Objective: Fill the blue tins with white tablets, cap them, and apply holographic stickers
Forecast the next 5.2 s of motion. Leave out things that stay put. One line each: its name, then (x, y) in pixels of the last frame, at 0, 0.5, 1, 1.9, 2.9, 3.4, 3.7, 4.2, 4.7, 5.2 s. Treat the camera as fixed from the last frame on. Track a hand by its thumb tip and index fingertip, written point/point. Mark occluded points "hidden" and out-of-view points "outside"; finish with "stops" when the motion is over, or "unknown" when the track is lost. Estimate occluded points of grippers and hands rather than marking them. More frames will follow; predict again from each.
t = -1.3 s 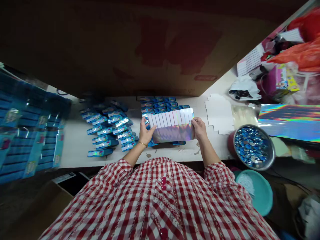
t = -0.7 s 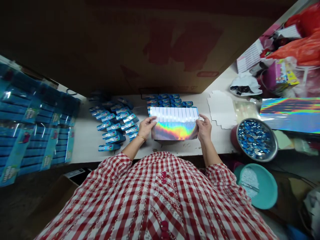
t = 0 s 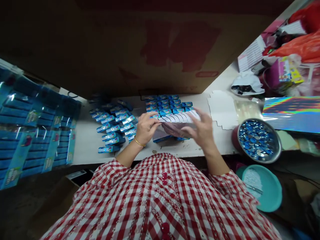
holographic sticker sheet with white backing: (173, 125) (170, 130) (201, 128) (193, 123) (193, 122) (193, 122) (193, 122) (193, 121) (202, 122) (205, 126)
small holographic sticker strip: hidden hidden hidden (171, 119) (156, 124) (151, 119) (151, 119) (154, 117) hidden hidden
left hand: (160, 123)/(160, 123) (155, 118)/(155, 118) (176, 114)/(174, 118) (168, 114)/(169, 115) (160, 119)/(166, 120) (147, 119)/(145, 117) (148, 119)/(145, 116) (149, 119)/(150, 116) (176, 126)/(175, 124) (180, 128)/(179, 127)
right hand: (183, 126)/(185, 117) (196, 125)/(197, 125) unknown

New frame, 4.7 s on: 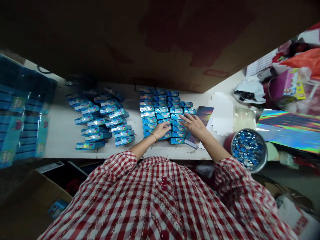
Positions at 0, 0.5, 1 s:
holographic sticker sheet with white backing: (200, 127) (201, 129) (208, 140)
left hand: (172, 128)/(171, 125) (176, 132)/(175, 130) (196, 130)/(193, 128)
right hand: (188, 125)/(181, 123) (190, 130)/(185, 128) (208, 126)/(205, 125)

